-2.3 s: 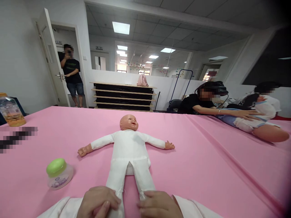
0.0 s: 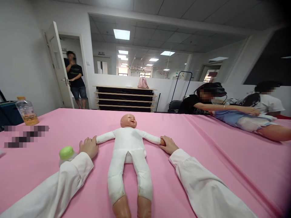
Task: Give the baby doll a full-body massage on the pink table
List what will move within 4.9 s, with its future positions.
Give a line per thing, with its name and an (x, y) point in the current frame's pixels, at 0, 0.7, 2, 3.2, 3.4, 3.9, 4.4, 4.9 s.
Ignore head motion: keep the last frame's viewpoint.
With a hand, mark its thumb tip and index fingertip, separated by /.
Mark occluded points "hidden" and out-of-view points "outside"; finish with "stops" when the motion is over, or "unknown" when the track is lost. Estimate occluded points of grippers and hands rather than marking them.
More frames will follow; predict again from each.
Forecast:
left hand: (96, 144)/(95, 137) (108, 120)/(99, 117) unknown
right hand: (158, 146)/(158, 139) (153, 120)/(162, 116) (146, 144)/(142, 133) (144, 139)/(144, 130) (151, 150)/(145, 144) (143, 124)/(144, 118) (142, 126)/(144, 121) (146, 148)/(142, 141)

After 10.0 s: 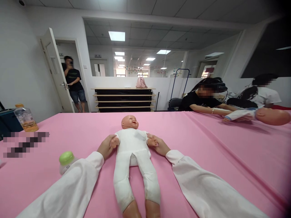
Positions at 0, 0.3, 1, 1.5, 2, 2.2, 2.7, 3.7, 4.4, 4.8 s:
left hand: (115, 143)/(116, 136) (117, 128)/(115, 122) (117, 128)/(112, 124) (115, 144)/(117, 138) (118, 132)/(113, 123) (118, 129)/(114, 123) (117, 129)/(114, 125) (116, 131)/(113, 126) (115, 128)/(112, 123) (113, 133)/(107, 125)
right hand: (149, 143)/(146, 135) (149, 124)/(150, 119) (147, 126)/(152, 120) (151, 144)/(146, 137) (145, 132)/(147, 122) (145, 125)/(145, 119) (145, 127)/(148, 120) (147, 131)/(149, 122) (147, 126)/(150, 122) (149, 133)/(154, 124)

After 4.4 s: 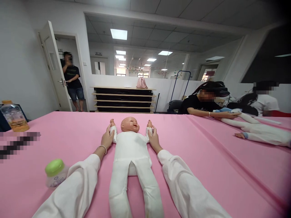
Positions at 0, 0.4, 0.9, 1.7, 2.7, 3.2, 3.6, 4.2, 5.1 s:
left hand: (113, 130)/(110, 124) (111, 137)/(104, 128) (109, 149)/(114, 140) (113, 129)/(114, 127) (121, 131)/(118, 121) (120, 134)/(122, 125) unknown
right hand: (148, 130)/(151, 125) (151, 138)/(155, 128) (153, 150)/(147, 145) (144, 129)/(146, 126) (138, 137)/(132, 130) (139, 136)/(135, 129) (156, 133)/(161, 129) (138, 138)/(131, 133) (156, 133)/(164, 130)

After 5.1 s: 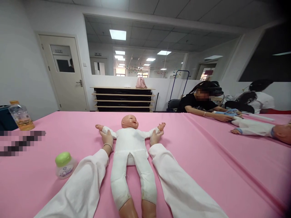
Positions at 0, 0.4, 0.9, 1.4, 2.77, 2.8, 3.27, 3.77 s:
left hand: (109, 129)/(100, 127) (120, 129)/(120, 119) (119, 129)/(118, 121) unknown
right hand: (155, 130)/(162, 126) (139, 133)/(133, 126) (143, 130)/(143, 122) (149, 128)/(155, 122) (148, 129)/(153, 122) (146, 129)/(150, 122) (136, 134)/(129, 131) (153, 130)/(157, 124)

